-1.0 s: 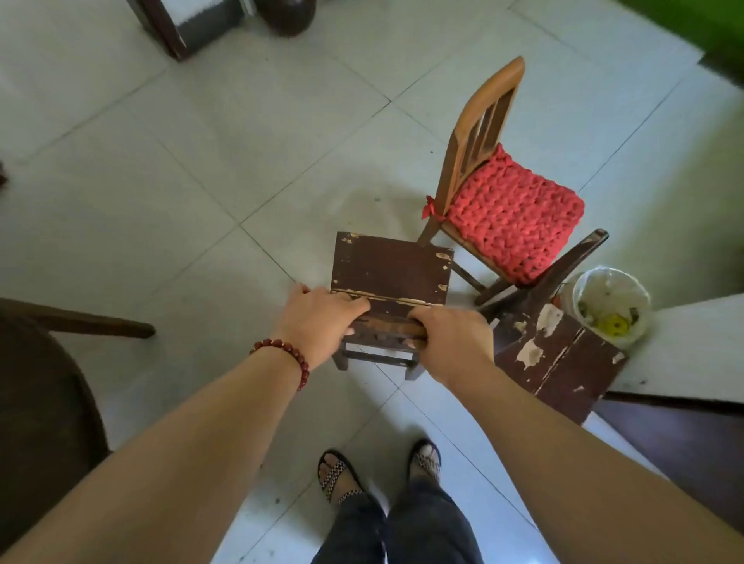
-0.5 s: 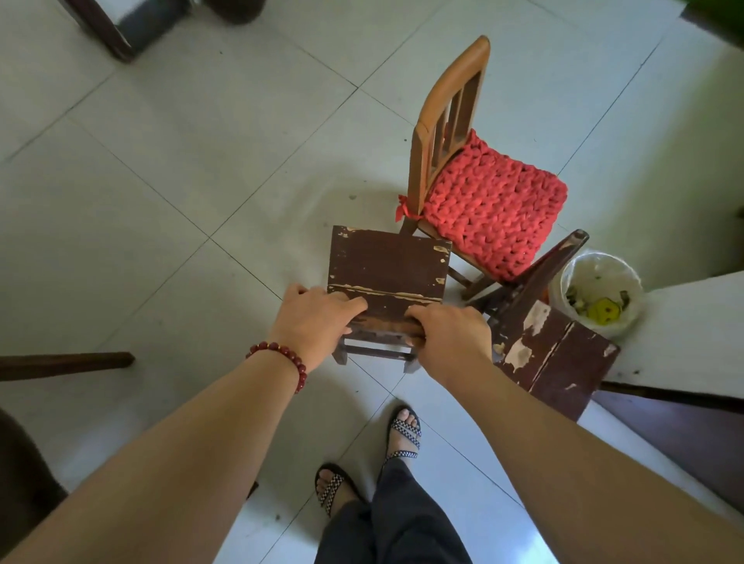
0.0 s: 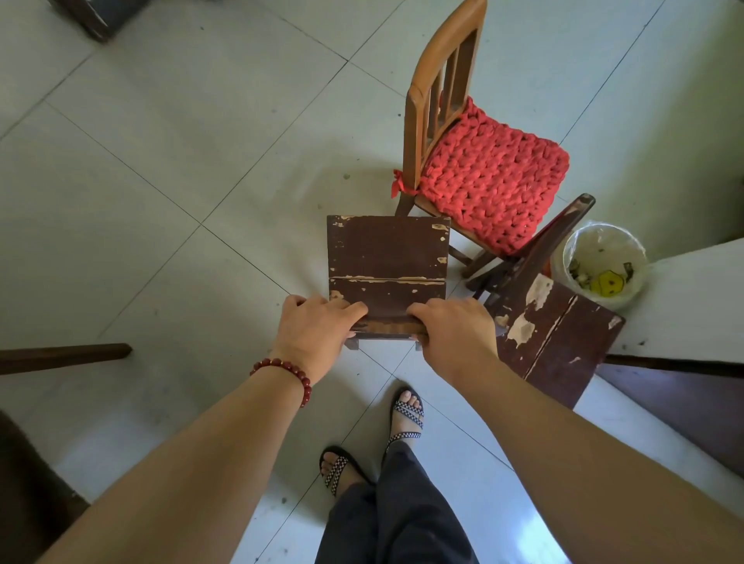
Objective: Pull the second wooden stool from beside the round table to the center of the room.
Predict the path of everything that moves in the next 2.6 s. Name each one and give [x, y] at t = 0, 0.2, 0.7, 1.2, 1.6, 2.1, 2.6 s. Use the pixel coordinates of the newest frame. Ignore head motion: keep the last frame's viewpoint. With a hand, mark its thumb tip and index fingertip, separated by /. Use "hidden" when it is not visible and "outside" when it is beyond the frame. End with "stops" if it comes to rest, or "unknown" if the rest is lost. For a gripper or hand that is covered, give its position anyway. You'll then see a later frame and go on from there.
small dark brown wooden chair with chipped paint: [387, 283] [389, 287] [397, 297] [397, 298] [397, 297] [401, 303] [408, 319]
left hand: [349, 324]/[361, 303] [355, 333]/[366, 315] [361, 361]/[376, 334] [376, 367]/[387, 341] [377, 368]/[385, 343] [422, 368]/[403, 340] [436, 343]/[415, 316]
right hand: [416, 326]/[405, 316] [422, 333]/[412, 323] [436, 352]/[418, 338] [447, 355]/[428, 340] [444, 355]/[428, 343] [425, 368]/[426, 347] [443, 352]/[447, 332]

